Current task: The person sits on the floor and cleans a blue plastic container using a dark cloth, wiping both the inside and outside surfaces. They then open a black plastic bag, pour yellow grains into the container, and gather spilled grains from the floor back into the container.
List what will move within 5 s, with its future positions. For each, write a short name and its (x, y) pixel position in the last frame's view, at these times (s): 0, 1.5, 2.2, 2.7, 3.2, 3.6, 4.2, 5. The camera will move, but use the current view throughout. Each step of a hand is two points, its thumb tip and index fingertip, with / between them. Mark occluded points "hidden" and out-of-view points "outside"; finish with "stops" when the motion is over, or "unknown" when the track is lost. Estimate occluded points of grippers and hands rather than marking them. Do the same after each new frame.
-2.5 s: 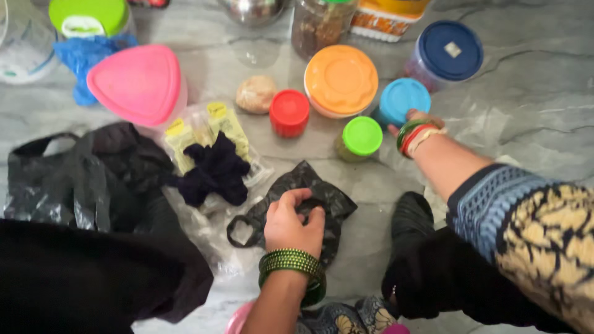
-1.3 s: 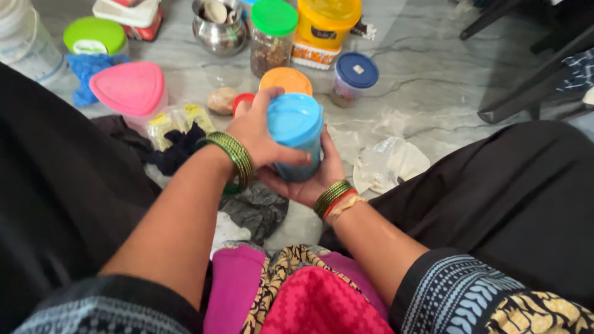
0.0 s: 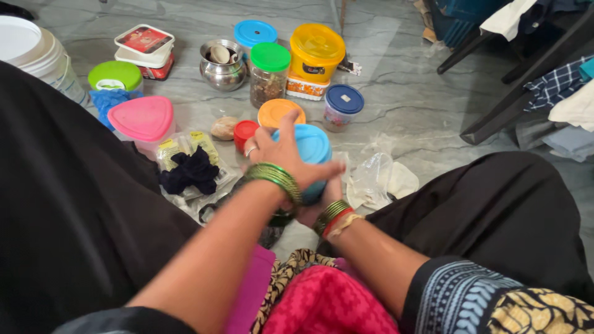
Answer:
blue plastic container: (311, 181) (293, 198) (275, 188) (275, 176) (268, 162) (270, 164) (268, 195) (254, 215)
round light blue lid: (306, 146) (294, 172) (269, 157) (274, 132) (266, 120) (261, 130) (258, 158) (247, 176)
left hand: (340, 172)/(298, 111) (315, 200)/(250, 145) (277, 198)/(271, 133) (292, 153)/(277, 118) (287, 136)/(271, 108) (293, 134)/(244, 124) (239, 196)/(270, 144) (227, 212)/(258, 160)
right hand: (329, 158)/(290, 159) (316, 162)/(283, 176) (281, 165)/(252, 190) (312, 134)/(260, 154) (254, 186)/(267, 125) (249, 198)/(275, 135) (280, 205)/(253, 160) (243, 220)/(236, 169)

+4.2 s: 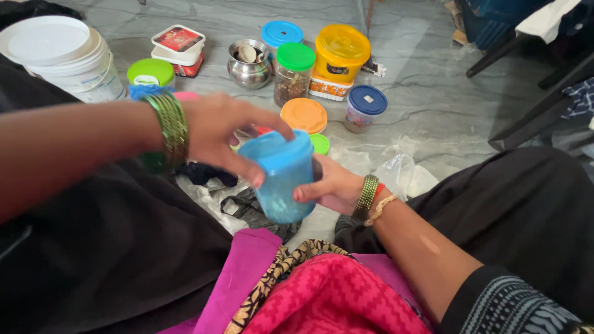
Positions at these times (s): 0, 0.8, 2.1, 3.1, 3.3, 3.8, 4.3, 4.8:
blue plastic container: (285, 186) (270, 205) (227, 210) (306, 134) (340, 129) (313, 137) (310, 137) (308, 160)
round light blue lid: (277, 148) (265, 166) (231, 169) (261, 204) (279, 217) (291, 216) (269, 220) (259, 228)
small black plastic bag: (255, 213) (255, 213) (255, 213) (255, 213) (255, 213) (255, 213) (255, 213) (253, 137)
left hand: (257, 184)/(289, 136) (245, 200)/(276, 152) (206, 185)/(250, 152) (253, 167)/(253, 167) (263, 187)/(263, 186) (277, 205)/(278, 203) (251, 200)/(247, 210) (265, 203)/(248, 189)
right hand: (296, 195)/(272, 152) (260, 209)/(255, 160) (228, 247)/(226, 176) (285, 159)/(330, 110) (316, 137)/(360, 114) (295, 145)/(329, 124) (293, 146)/(325, 126) (294, 173)/(321, 145)

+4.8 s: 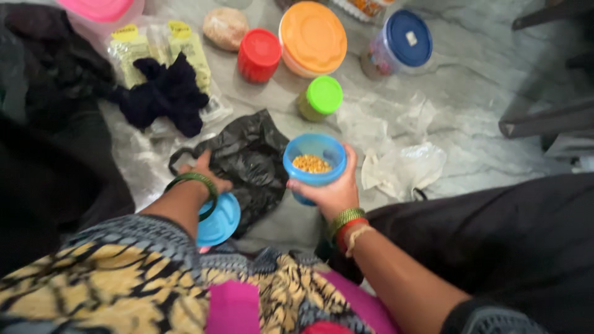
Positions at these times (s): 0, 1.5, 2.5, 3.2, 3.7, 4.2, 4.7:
blue plastic container: (314, 165) outside (355, 283) (346, 236) (328, 241) (324, 225) (322, 217)
round light blue lid: (215, 219) (204, 183) (204, 230) (243, 244) (240, 230) (242, 227) (235, 198)
small black plastic bag: (247, 162) (246, 162) (274, 162) (302, 174) (285, 194) (282, 191) (276, 180)
left hand: (228, 187)/(204, 155) (301, 144)/(286, 134) (323, 190)/(298, 151) (328, 191)/(326, 178) (286, 193)/(283, 178) (277, 195)/(273, 178) (262, 162)/(256, 150)
right hand: (289, 185)/(338, 143) outside/(401, 272) outside/(376, 219) (325, 285)/(369, 192) (321, 291)/(345, 188) (316, 284)/(334, 186) (313, 268)/(328, 171)

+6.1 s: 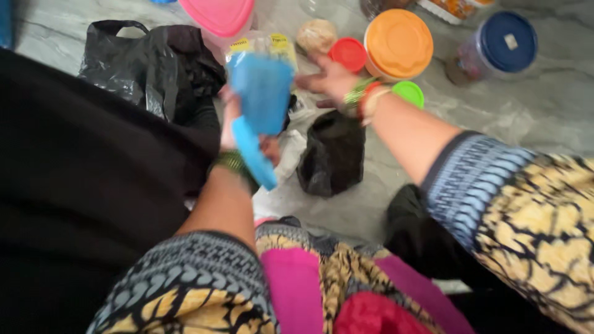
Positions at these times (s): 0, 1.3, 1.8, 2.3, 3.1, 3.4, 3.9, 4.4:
blue plastic container: (261, 93) (323, 102) (406, 159) (378, 167) (407, 200) (439, 197) (421, 203) (412, 152)
round light blue lid: (253, 153) (274, 187) (325, 236) (319, 231) (327, 243) (343, 243) (328, 241) (318, 216)
dark navy cloth: (291, 108) hidden outside (514, 248) (416, 227) (457, 259) (421, 238) (440, 267)
left hand: (219, 86)/(275, 104) (256, 85)/(341, 114) (334, 127)/(415, 176) (331, 131)/(390, 182) (422, 159)/(370, 154) (477, 160)/(411, 142) (455, 162)/(404, 138) (456, 111)/(400, 103)

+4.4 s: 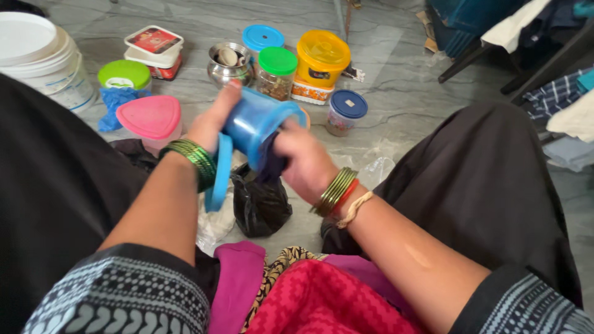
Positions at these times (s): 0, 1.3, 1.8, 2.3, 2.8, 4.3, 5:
blue plastic container: (258, 123) (283, 127) (228, 109) (225, 109) (224, 112) (289, 118) (293, 126)
round light blue lid: (220, 173) (224, 174) (207, 177) (204, 178) (218, 182) (231, 180) (226, 190)
dark navy cloth: (270, 158) (269, 128) (286, 114) (313, 124) (274, 109) (279, 122) (288, 184)
left hand: (246, 86)/(253, 108) (262, 88)/(255, 136) (206, 86)/(248, 113) (171, 102)/(234, 114) (192, 104)/(246, 120) (255, 94)/(274, 106) (265, 119)/(274, 133)
right hand: (272, 146)/(262, 124) (259, 198)/(252, 141) (303, 126)/(282, 105) (331, 119)/(316, 111) (306, 107)/(296, 88) (270, 154)/(267, 118) (274, 162)/(267, 138)

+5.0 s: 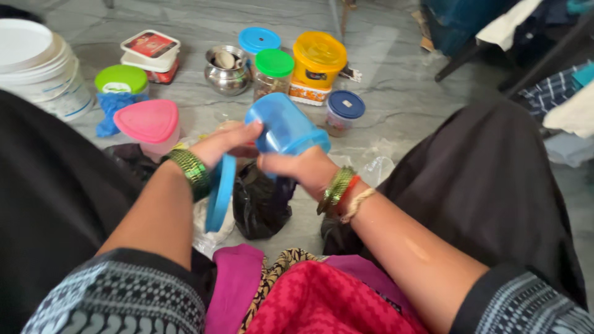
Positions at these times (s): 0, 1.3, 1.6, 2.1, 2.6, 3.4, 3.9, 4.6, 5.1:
blue plastic container: (285, 127) (278, 139) (284, 130) (275, 131) (219, 98) (243, 113) (256, 122) (280, 149) (268, 144)
round light blue lid: (220, 193) (222, 197) (213, 193) (220, 190) (202, 173) (212, 179) (222, 184) (240, 199) (239, 193)
dark navy cloth: (282, 186) (276, 196) (277, 191) (279, 183) (305, 109) (330, 141) (308, 91) (268, 150) (270, 148)
left hand: (256, 121)/(267, 134) (257, 119)/(262, 136) (251, 119)/(259, 137) (251, 110)/(266, 139) (171, 97)/(231, 108) (193, 99)/(238, 115) (209, 104)/(246, 128) (260, 119)/(256, 136) (246, 114)/(250, 145)
right hand: (267, 164)/(260, 140) (253, 175)/(244, 140) (270, 177)/(261, 146) (272, 142)/(255, 122) (313, 109)/(300, 101) (337, 135)/(348, 108) (312, 92)/(319, 72) (269, 161)/(276, 163) (265, 159)/(265, 147)

